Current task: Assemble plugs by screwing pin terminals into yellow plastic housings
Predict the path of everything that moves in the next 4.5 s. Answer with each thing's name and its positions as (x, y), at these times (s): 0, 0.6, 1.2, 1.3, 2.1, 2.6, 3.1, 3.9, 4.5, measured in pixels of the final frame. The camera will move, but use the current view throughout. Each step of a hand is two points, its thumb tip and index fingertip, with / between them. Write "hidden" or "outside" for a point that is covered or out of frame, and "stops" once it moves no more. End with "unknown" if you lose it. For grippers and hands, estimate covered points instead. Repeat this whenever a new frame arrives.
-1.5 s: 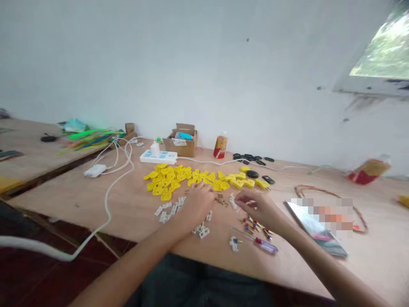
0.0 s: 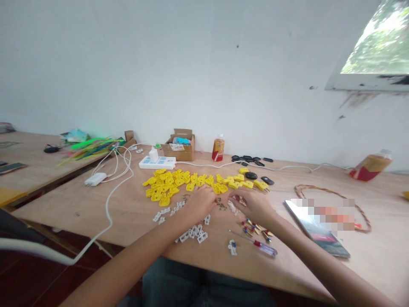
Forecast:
left hand: (216, 202)/(216, 203) (232, 260)/(240, 236) (236, 258)/(239, 244) (233, 253)/(239, 244) (228, 249)/(232, 253) (229, 252)/(231, 255) (229, 253)/(231, 257) (235, 255)/(234, 258) (235, 255)/(233, 259)
right hand: (232, 198)/(230, 200) (243, 248)/(231, 240) (243, 252)/(235, 250) (244, 252)/(234, 249) (248, 248)/(242, 249) (233, 251)/(229, 248) (236, 252)/(231, 254) stops

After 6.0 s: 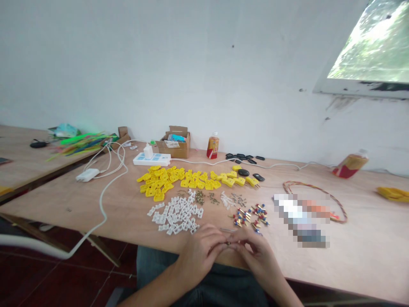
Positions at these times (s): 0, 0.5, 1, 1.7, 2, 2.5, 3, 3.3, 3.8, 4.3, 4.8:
left hand: (226, 244)/(233, 248) (231, 251)/(233, 249) (227, 246)/(230, 249) (225, 245)/(229, 248) (224, 248)/(229, 254) (204, 223)/(208, 223) (206, 224)/(209, 225) (206, 225)/(209, 225) (191, 194)/(196, 191) (192, 193)/(195, 192) (194, 193)/(199, 192)
right hand: (232, 241)/(229, 245) (230, 244)/(230, 243) (234, 246)/(235, 241) (231, 248)/(230, 241) (230, 253)/(231, 249) (217, 201)/(211, 199) (210, 194)/(205, 193) (208, 196)/(203, 196) (210, 197)/(205, 199) (206, 197)/(203, 199) (207, 197)/(203, 200)

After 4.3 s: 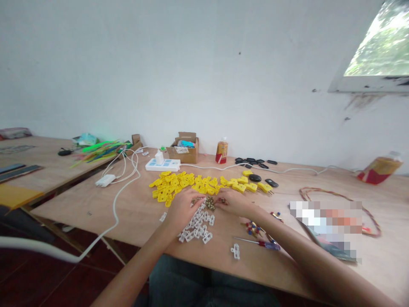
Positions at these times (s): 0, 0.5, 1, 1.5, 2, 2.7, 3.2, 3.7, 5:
left hand: (203, 199)/(207, 198) (205, 199)/(210, 198) (217, 204)/(220, 204) (210, 189)/(214, 188) (199, 191)/(202, 190) (182, 204)/(188, 202) (181, 205)/(186, 203) (181, 206)/(186, 204) (244, 272)/(245, 245)
right hand: (217, 204)/(214, 205) (218, 203)/(214, 206) (231, 196)/(230, 197) (231, 197)/(226, 197) (219, 200)/(213, 203) (222, 204)/(220, 208) (226, 199)/(224, 201) (244, 188)/(240, 182) (273, 246)/(264, 237)

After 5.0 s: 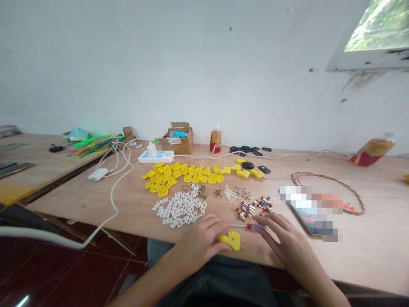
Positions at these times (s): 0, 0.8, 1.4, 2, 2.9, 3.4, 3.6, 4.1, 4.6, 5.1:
screwdriver with red and purple handle: (251, 226) (272, 245) (246, 233) (243, 234) (236, 232) (237, 235) (241, 232) (242, 228) (244, 235) (244, 231)
left hand: (230, 252)/(231, 228) (236, 257)/(235, 236) (235, 256)/(236, 236) (236, 255)/(237, 235) (237, 253)/(236, 238) (237, 256)/(236, 239) (235, 254)/(236, 237) (234, 255)/(237, 235) (235, 254)/(237, 237) (233, 252)/(232, 239)
right hand: (258, 228)/(250, 220) (282, 244)/(277, 237) (254, 233)/(249, 226) (244, 234)/(246, 230) (241, 234)/(230, 230) (252, 236)/(242, 243) (244, 240)/(239, 232) (248, 233)/(242, 226) (246, 240)/(244, 234) (250, 232)/(241, 228)

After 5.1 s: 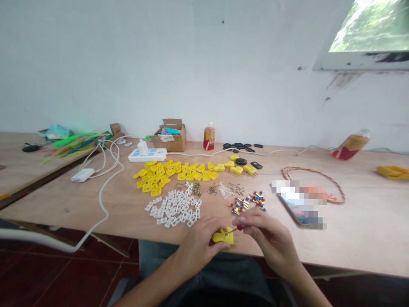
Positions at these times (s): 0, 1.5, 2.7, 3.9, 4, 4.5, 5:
screwdriver with red and purple handle: (240, 227) (279, 223) (243, 237) (239, 251) (241, 246) (247, 249) (256, 239)
left hand: (229, 248)/(228, 235) (192, 195)/(197, 193) (221, 244)/(226, 226) (221, 247)/(224, 235) (222, 242)/(226, 228) (226, 245)/(225, 221) (228, 247)/(224, 219)
right hand: (246, 227)/(238, 224) (289, 218)/(289, 215) (236, 240)/(227, 228) (226, 243)/(214, 234) (225, 240)/(217, 232) (230, 244)/(220, 227) (231, 240)/(225, 224)

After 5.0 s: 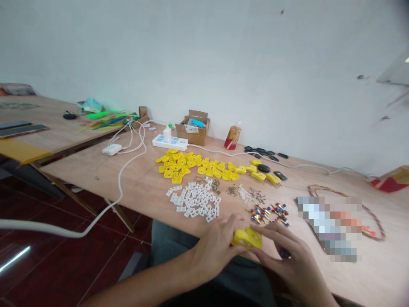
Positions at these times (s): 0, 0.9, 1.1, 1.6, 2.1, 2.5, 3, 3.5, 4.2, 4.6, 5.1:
screwdriver with red and purple handle: (284, 252) (210, 185) (174, 179) (207, 190) (273, 211) (273, 234) (272, 243) (270, 242) (275, 237) (275, 240) (273, 236)
yellow plug cover half: (253, 237) (199, 194) (166, 187) (154, 182) (159, 181) stops
left hand: (246, 252)/(244, 223) (245, 248)/(246, 246) (246, 248)/(244, 248) (244, 243)/(241, 246) (243, 249)/(240, 239) (245, 247)/(247, 244) (244, 248)/(246, 242) (242, 247)/(246, 243) (240, 247)/(246, 245) (240, 246)/(246, 244) (243, 250)/(245, 246)
right hand: (253, 245)/(248, 228) (203, 187)/(195, 187) (170, 181)/(171, 183) (154, 183)/(155, 181) (273, 208)/(281, 195) (269, 234)/(275, 225) (274, 249)/(270, 241) (267, 251)/(265, 242) (282, 235)/(277, 232) (281, 241)/(276, 234) (282, 238)/(269, 232)

